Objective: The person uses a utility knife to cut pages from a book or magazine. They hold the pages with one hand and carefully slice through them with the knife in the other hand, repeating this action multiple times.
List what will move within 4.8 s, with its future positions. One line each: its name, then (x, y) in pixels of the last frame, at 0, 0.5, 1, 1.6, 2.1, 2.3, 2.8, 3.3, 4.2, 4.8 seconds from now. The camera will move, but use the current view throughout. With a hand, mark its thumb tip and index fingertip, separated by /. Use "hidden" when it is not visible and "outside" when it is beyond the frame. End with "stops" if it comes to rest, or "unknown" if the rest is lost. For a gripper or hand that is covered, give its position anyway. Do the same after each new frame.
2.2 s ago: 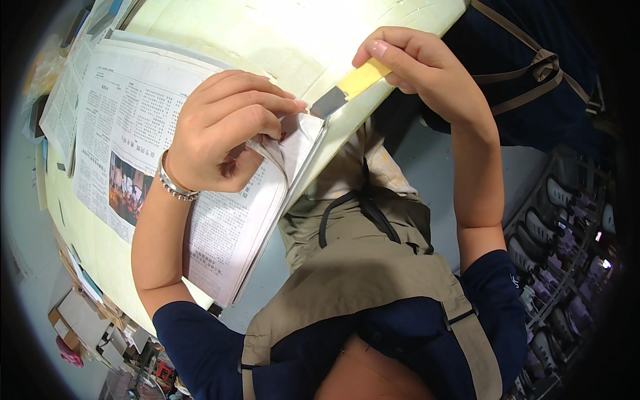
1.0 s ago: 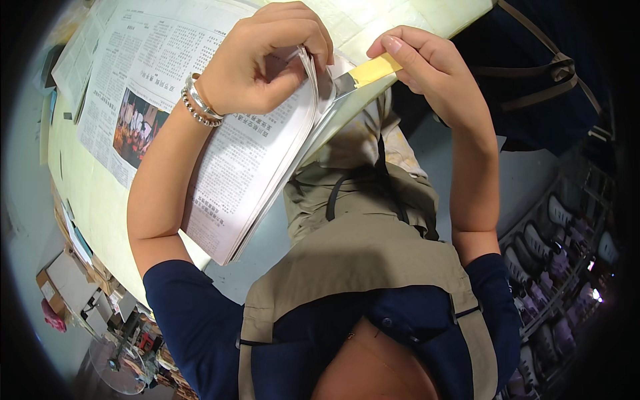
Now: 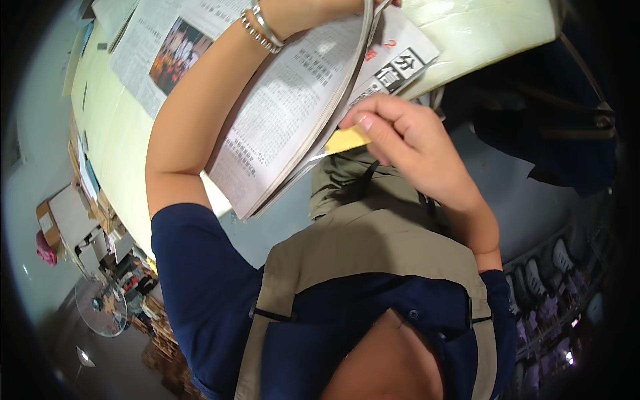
yellow-handled utility knife blade: (345, 140) (299, 207) (485, 89) (465, 88) (486, 70) (466, 39) (428, 39) (469, 43) (449, 48) (425, 81)
stack of folded newspapers with a colour photo: (245, 65) (252, 57) (271, 32) (284, 29) (285, 28) (287, 27) (275, 27) (278, 26) (281, 28) (265, 40)
left hand: outside outside (354, 40)/(373, 39) (346, 48)/(362, 38) (343, 50)/(364, 41) (343, 54)/(365, 41) (347, 49)/(367, 38) (343, 50)/(373, 42) (349, 50)/(375, 41) (361, 37)/(382, 38)
right hand: (361, 121)/(347, 129) (309, 195)/(304, 197) (512, 100)/(498, 88) (489, 95)/(476, 82) (505, 93)/(491, 71) (463, 85)/(455, 71) (405, 72)/(420, 74) (485, 55)/(473, 41) (464, 27)/(444, 38) (443, 66)/(421, 72)

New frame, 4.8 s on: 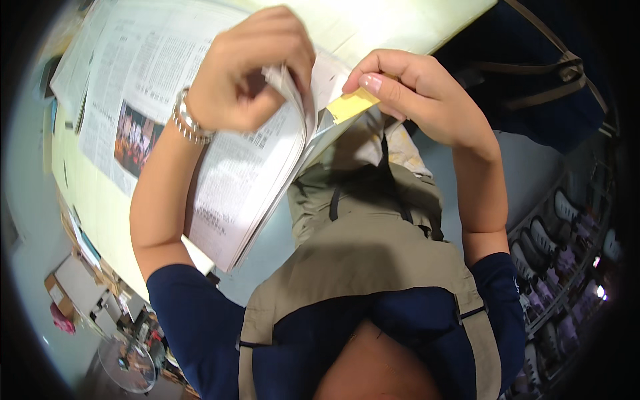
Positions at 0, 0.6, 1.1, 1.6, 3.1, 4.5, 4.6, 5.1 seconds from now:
yellow-handled utility knife blade: (349, 105) (245, 266) (418, 94) (392, 107) (413, 54) (397, 57) (395, 56) (380, 55)
stack of folded newspapers with a colour photo: (187, 122) (175, 154) (188, 124) (198, 110) stops
left hand: (273, 85)/(291, 80) (256, 34)/(256, 31) (270, 81)/(271, 80) (259, 97)/(275, 86) (257, 100)/(272, 89) (262, 97)/(274, 87) (264, 97)/(274, 87) (268, 98)/(282, 85)
right hand: (362, 84)/(344, 96) (249, 255)/(252, 256) (442, 104)/(429, 92) (423, 106)/(410, 98) (430, 94)/(407, 79) (430, 41)/(402, 45) (421, 35)/(396, 43) (391, 26)/(374, 45)

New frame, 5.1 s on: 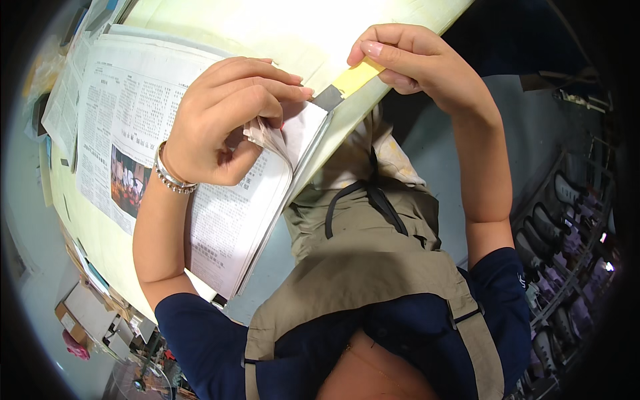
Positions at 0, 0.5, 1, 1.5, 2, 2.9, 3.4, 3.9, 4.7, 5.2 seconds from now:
yellow-handled utility knife blade: (353, 79) (376, 91) (344, 99) (307, 162) (246, 274) (390, 114) (380, 118) (379, 115) (387, 122) (388, 122)
stack of folded newspapers with a colour photo: (178, 160) (177, 162) (178, 164) (167, 185) (162, 198) (180, 162) stops
left hand: (245, 138)/(257, 125) (239, 135)/(258, 123) (247, 132)/(268, 120) (251, 103)/(243, 106) (209, 74)/(209, 70) (238, 131)/(248, 125) (247, 142)/(251, 126) (255, 149)/(248, 135) stops
right hand: (360, 47)/(346, 68) (389, 57)/(368, 73) (352, 72)/(338, 86) (314, 139)/(302, 150) (250, 268)/(251, 266) (417, 115)/(404, 106) (407, 120)/(396, 112) (406, 119)/(394, 111) (417, 122)/(407, 113) (419, 121)/(408, 112)

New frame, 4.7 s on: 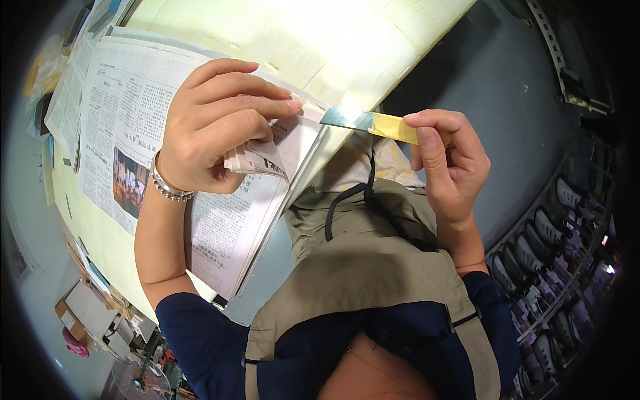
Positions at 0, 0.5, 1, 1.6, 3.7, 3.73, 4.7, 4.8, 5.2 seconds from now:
yellow-handled utility knife blade: (386, 126) (387, 126) (387, 126) (379, 98) (400, 117) (400, 115) (388, 116) (392, 114) (386, 117)
left hand: (254, 156)/(249, 139) (258, 156)/(250, 138) (256, 154)/(250, 140) (252, 144)/(258, 135) (243, 133)/(291, 95) (245, 134)/(293, 93) (246, 138)/(295, 100) (250, 149)/(292, 99) (250, 142)/(294, 103)
right hand: (416, 125)/(406, 117) (418, 125)/(407, 116) (417, 126)/(406, 117) (403, 80)/(384, 82) (427, 122)/(415, 109) (426, 119)/(415, 107) (414, 117)/(405, 109) (417, 114)/(408, 107) (413, 120)/(407, 106)

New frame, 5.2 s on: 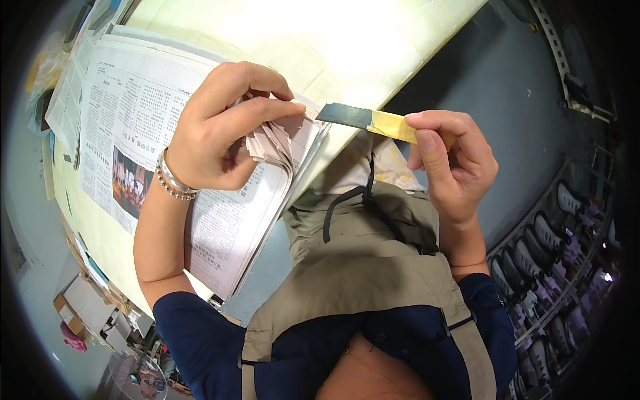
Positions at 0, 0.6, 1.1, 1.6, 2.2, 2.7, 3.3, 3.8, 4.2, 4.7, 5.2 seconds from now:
yellow-handled utility knife blade: (386, 124) (390, 122) (386, 124) (387, 113) (386, 99) (385, 100) (348, 91) (330, 135) (259, 250) (273, 277) (391, 118)
stack of folded newspapers with a colour photo: (180, 158) (177, 158) (176, 159) (176, 159) (177, 158) (177, 158) (177, 158) (173, 167) (166, 201) (165, 185) (179, 165)
right hand: (414, 128)/(408, 114) (419, 124)/(412, 112) (415, 126)/(405, 113) (416, 106)/(404, 100) (415, 88)/(401, 84) (413, 90)/(400, 86) (361, 66)/(345, 80) (337, 113)/(327, 123) (265, 245)/(262, 241) (281, 271)/(278, 269) (421, 121)/(407, 110)

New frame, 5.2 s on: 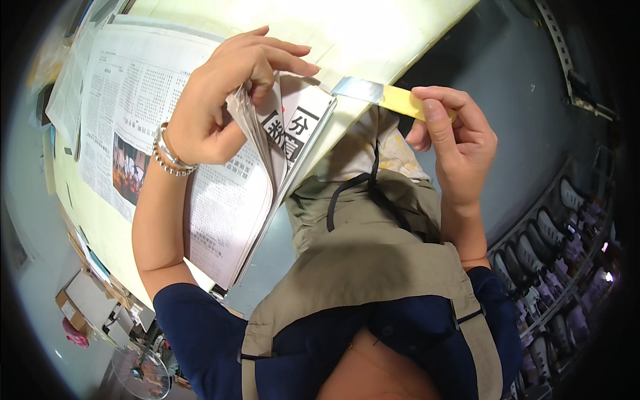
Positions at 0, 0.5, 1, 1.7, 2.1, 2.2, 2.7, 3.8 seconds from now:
yellow-handled utility knife blade: (397, 99) (394, 102) (384, 109) (320, 68) (335, 76) (337, 79) (387, 59) (358, 65)
stack of folded newspapers with a colour photo: (180, 145) (185, 143) (183, 141) (174, 141) (162, 141) (159, 142) (167, 145) (176, 141)
left hand: (259, 128)/(234, 101) (240, 128)/(232, 114) (248, 136)/(238, 117) (255, 146)/(237, 121) (262, 129)/(262, 129) (255, 130)/(259, 129) (249, 141)/(252, 120) (242, 138)/(248, 116)
right hand: (427, 102)/(414, 91) (424, 105)/(412, 94) (413, 113)/(401, 100) (308, 116)/(314, 106) (319, 120)/(334, 117) (322, 119)/(336, 118) (428, 63)/(404, 56) (361, 27)/(353, 55)

